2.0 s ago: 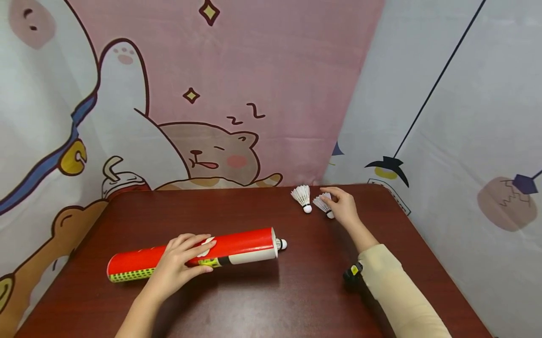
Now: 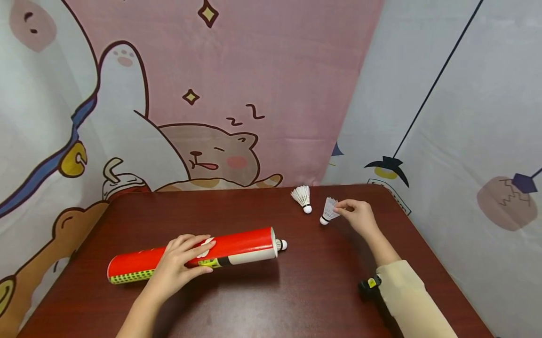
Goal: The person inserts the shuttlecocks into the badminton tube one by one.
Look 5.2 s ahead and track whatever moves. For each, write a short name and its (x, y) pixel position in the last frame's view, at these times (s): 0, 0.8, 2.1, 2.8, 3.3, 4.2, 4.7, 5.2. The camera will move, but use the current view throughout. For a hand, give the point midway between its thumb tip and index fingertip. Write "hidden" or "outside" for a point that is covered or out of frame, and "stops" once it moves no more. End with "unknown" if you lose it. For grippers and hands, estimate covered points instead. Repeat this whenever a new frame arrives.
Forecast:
white shuttlecock: (329, 211) (318, 213) (277, 239) hidden hidden hidden hidden hidden
right hand: (341, 209) (337, 218) (287, 251) (279, 251) (285, 238) (311, 193) stops

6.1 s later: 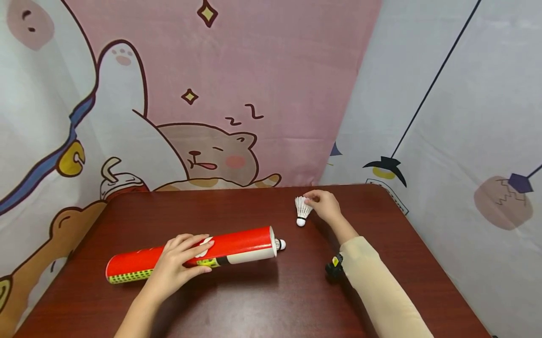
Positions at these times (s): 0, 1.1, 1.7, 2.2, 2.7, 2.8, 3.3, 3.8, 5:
red badminton tube: (191, 255) (191, 254) (191, 254) (189, 255) (187, 255) (187, 255) (192, 255) (190, 253) (165, 249)
white shuttlecock: (302, 210) (296, 217) (279, 231) (275, 234) (272, 237) hidden hidden hidden hidden
left hand: (218, 259) (217, 258) (217, 258) (216, 257) (217, 258) (218, 259) (220, 259) (215, 256) (193, 245)
right hand: (310, 199) (316, 221) (296, 240) (288, 246) (279, 248) (278, 249) (276, 249) (283, 243) (294, 244)

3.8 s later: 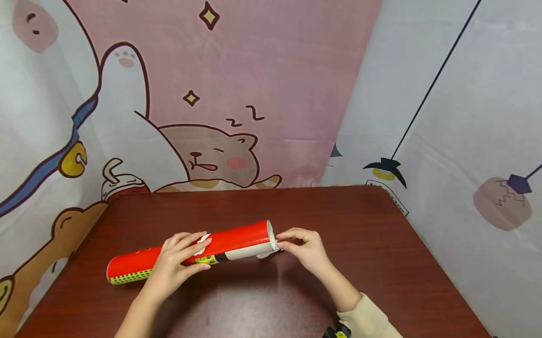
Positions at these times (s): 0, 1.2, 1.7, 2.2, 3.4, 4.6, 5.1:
red badminton tube: (191, 253) (166, 249) (159, 250) (157, 251) (159, 251) (172, 252) (178, 251)
white shuttlecock: (269, 252) (269, 252) (268, 246) (264, 246) (270, 247) (293, 226) (281, 227)
left hand: (216, 256) (194, 245) (188, 244) (186, 244) (188, 245) (201, 250) (204, 252)
right hand: (284, 243) (294, 244) (276, 241) (268, 243) (285, 241) (310, 218) (298, 217)

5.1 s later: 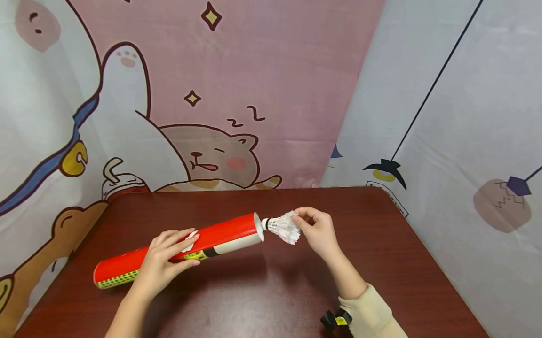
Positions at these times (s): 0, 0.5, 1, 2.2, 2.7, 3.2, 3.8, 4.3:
red badminton tube: (179, 251) (183, 252) (188, 252) (190, 253) (190, 251) (185, 249) (180, 253) (179, 255)
white shuttlecock: (283, 227) (272, 231) (270, 236) hidden hidden hidden hidden hidden
left hand: (204, 252) (209, 253) (212, 255) (214, 256) (214, 253) (211, 248) (213, 249) (216, 251)
right hand: (299, 218) (282, 222) (275, 228) (273, 235) (283, 226) (311, 221) (334, 229) (339, 232)

